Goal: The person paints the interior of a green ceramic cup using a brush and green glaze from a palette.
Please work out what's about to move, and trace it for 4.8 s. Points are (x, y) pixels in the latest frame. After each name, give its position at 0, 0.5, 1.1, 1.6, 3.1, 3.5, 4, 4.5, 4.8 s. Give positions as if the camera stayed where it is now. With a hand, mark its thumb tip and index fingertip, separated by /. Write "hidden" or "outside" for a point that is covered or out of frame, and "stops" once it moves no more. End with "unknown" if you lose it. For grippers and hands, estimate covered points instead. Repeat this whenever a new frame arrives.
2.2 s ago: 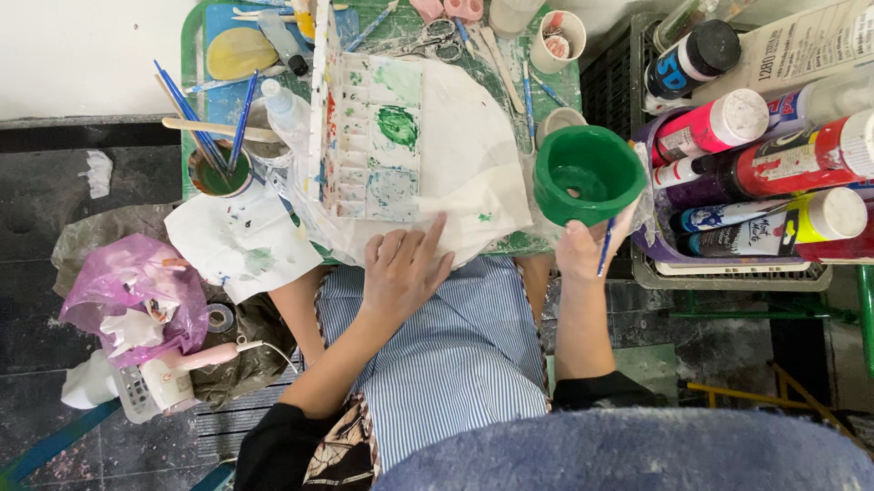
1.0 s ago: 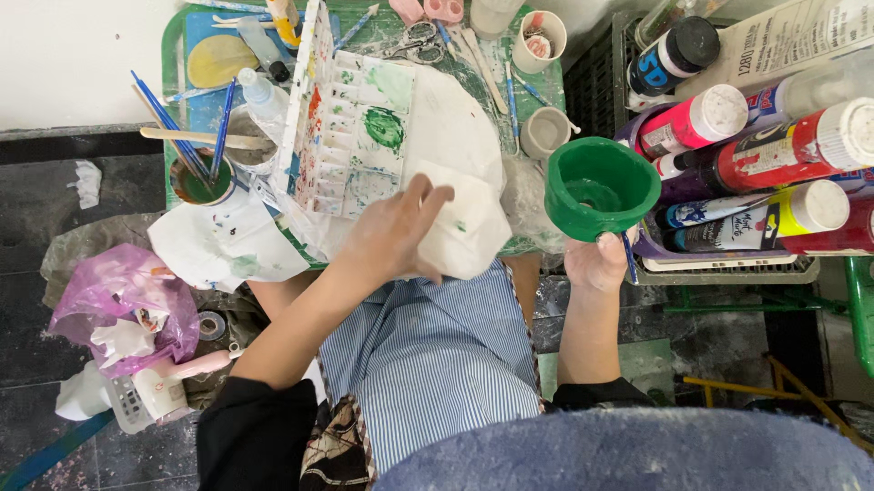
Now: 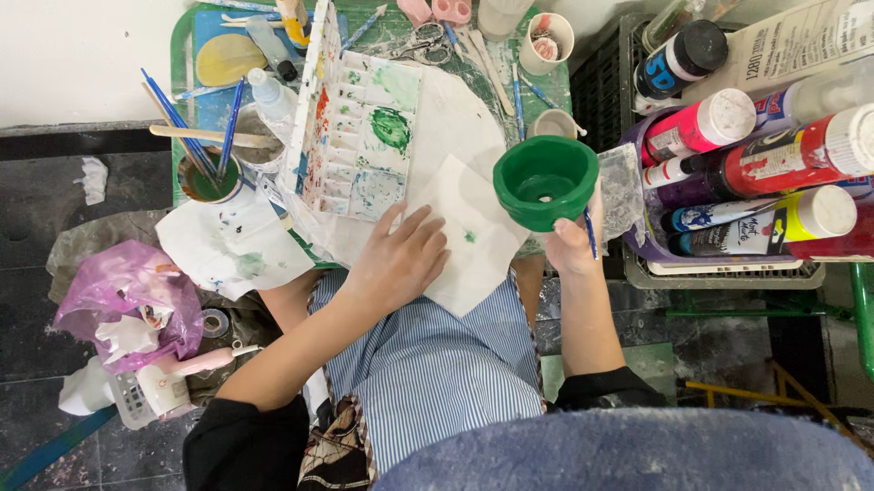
green ceramic cup: (545, 183) (509, 176) (450, 198) (474, 179) (448, 210) stops
blue-handled paintbrush: (590, 229) (561, 172) (466, 162) (516, 163) (555, 208) (557, 206) (577, 211) (542, 273) (555, 275)
white paper tissue: (464, 235) (454, 190) (449, 217) stops
round white turntable: (412, 166) (412, 166) (412, 166) (399, 178) stops
left hand: (443, 258)/(437, 235) (455, 239)/(435, 189) (431, 252)/(411, 226) (423, 264)/(416, 253) (356, 253)/(336, 233) stops
right hand: (555, 221)/(569, 162) (504, 212)/(553, 161) (461, 238)/(461, 168) (490, 219)/(500, 139) (537, 202)/(541, 204) (541, 197)/(544, 201) (567, 200)/(566, 204) (510, 259)/(502, 254) (521, 259)/(512, 258)

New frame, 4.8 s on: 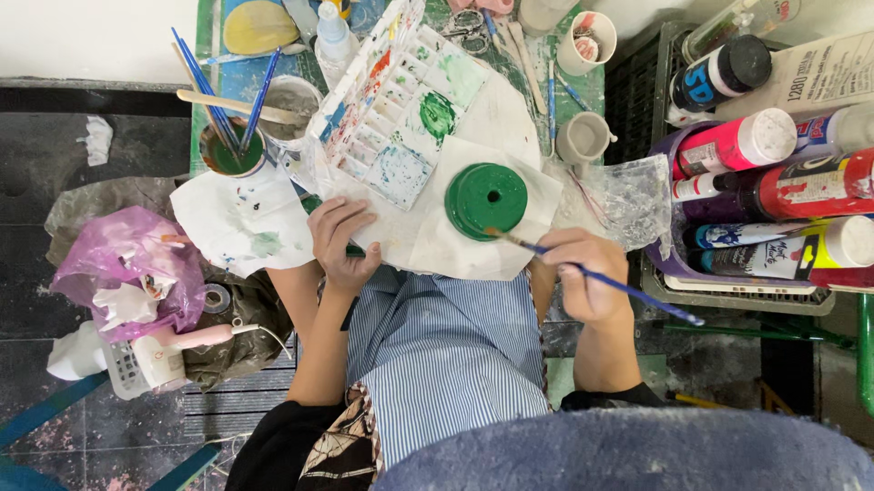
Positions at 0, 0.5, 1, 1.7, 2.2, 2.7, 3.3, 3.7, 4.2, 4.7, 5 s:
blue-handled paintbrush: (591, 274) (531, 94) (545, 87) (600, 165) (601, 258) (608, 282) (580, 262) (573, 263) (607, 234) (542, 74) (548, 76)
right hand: (558, 256)/(548, 254) (516, 92)/(519, 90) (537, 80)/(538, 80) (614, 166)/(621, 166) (591, 245)/(590, 239) (588, 262)/(581, 253) (557, 238)/(546, 237) (550, 243)/(537, 243) (579, 212)/(567, 215) (522, 63)/(516, 72) (530, 63)/(524, 74)

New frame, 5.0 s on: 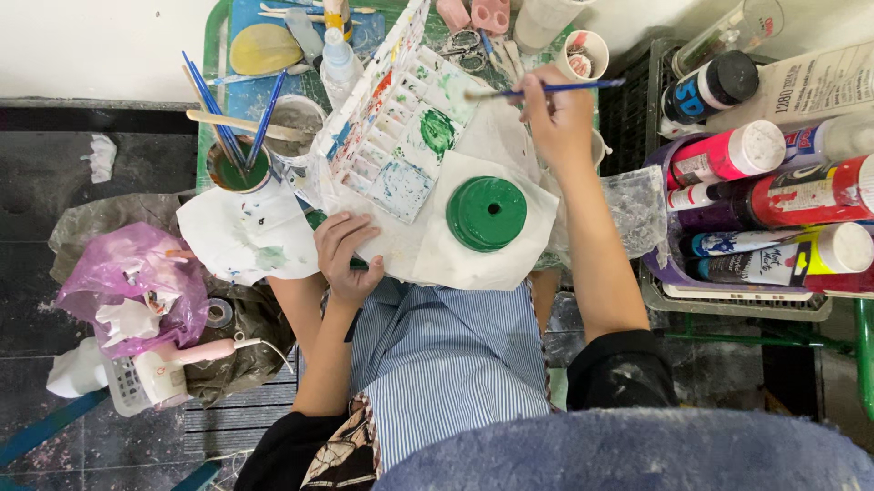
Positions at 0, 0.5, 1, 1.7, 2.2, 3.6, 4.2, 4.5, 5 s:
blue-handled paintbrush: (545, 89) (604, 201) (602, 213) (603, 204) (595, 207) (584, 227) (585, 233) (571, 224) (585, 241)
right hand: (527, 77)/(521, 87) (600, 192)/(581, 195) (596, 203)/(574, 202) (600, 196)/(578, 195) (598, 202)/(576, 201) (577, 216)/(559, 214) (557, 212)/(549, 217) (544, 208)/(539, 214) (562, 220)/(551, 225)

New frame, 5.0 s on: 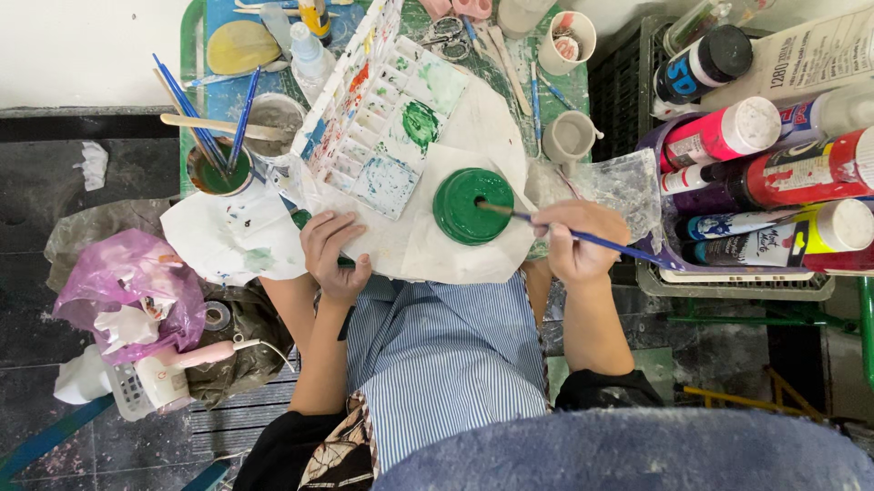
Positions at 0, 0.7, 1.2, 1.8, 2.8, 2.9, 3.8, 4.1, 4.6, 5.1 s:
blue-handled paintbrush: (574, 233) (589, 237) (589, 255) (587, 291) (606, 198) (575, 148) (534, 85) (558, 120) (569, 253) (582, 254)
right hand: (549, 213)/(539, 218) (577, 224)/(556, 222) (580, 244)/(564, 232) (588, 272)/(559, 262) (619, 174)/(607, 183) (562, 134)/(560, 135) (519, 65)/(509, 83) (572, 100)/(550, 119) (578, 238)/(551, 242) (585, 248)/(549, 235)

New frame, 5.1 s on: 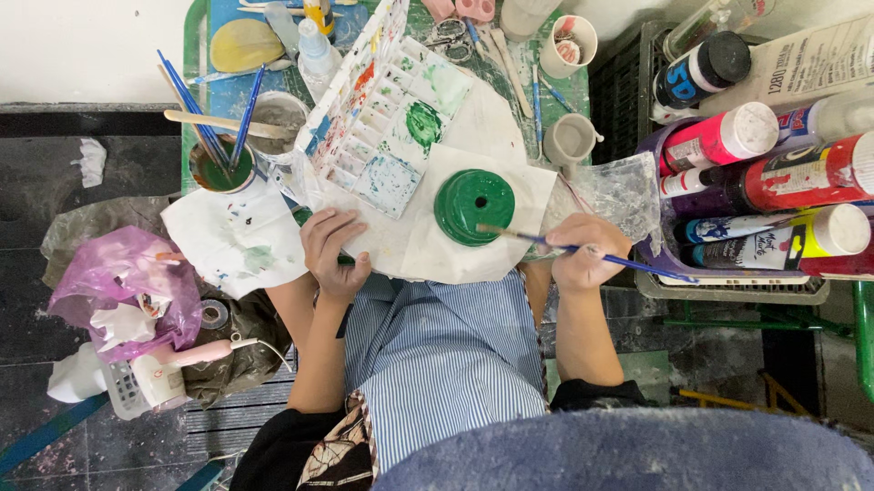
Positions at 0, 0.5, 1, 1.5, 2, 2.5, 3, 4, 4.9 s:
blue-handled paintbrush: (584, 252) (570, 247) (563, 256) (577, 233) (599, 237) (566, 234) (572, 238) (565, 196) (592, 277)
right hand: (588, 246)/(551, 234) (564, 238)/(536, 227) (543, 250)/(530, 229) (576, 223)/(546, 215) (610, 230)/(564, 228) (562, 217)/(535, 214) (569, 223)/(542, 219) (532, 175)/(536, 188) (590, 275)/(563, 249)

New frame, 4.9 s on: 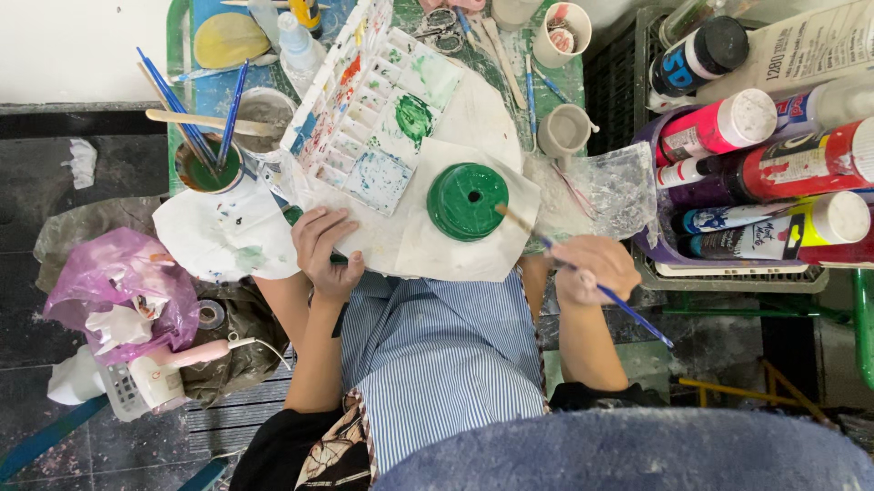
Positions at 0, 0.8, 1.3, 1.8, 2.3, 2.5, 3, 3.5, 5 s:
blue-handled paintbrush: (584, 276) (605, 232) (568, 217) (593, 229) (552, 218) (554, 228) (581, 227) (568, 265) (606, 232)
white folding paint palette: (378, 113) (378, 113) (378, 113) (378, 113) (370, 121) (367, 127) (362, 141) (362, 141) (366, 123)
left hand: (363, 245)/(351, 224) (362, 246)/(350, 224) (363, 247)/(351, 226) (361, 247)/(350, 225) (383, 262)/(366, 237) (386, 273)/(373, 253) (354, 255)/(333, 245) (360, 251)/(336, 236) (379, 278)/(383, 265)
right hand: (582, 274)/(556, 248) (633, 224)/(579, 221) (573, 205)/(537, 201) (615, 214)/(572, 215) (518, 206)/(528, 203) (516, 207)/(523, 206) (562, 216)/(565, 213) (549, 244)/(546, 242) (595, 228)/(587, 225)

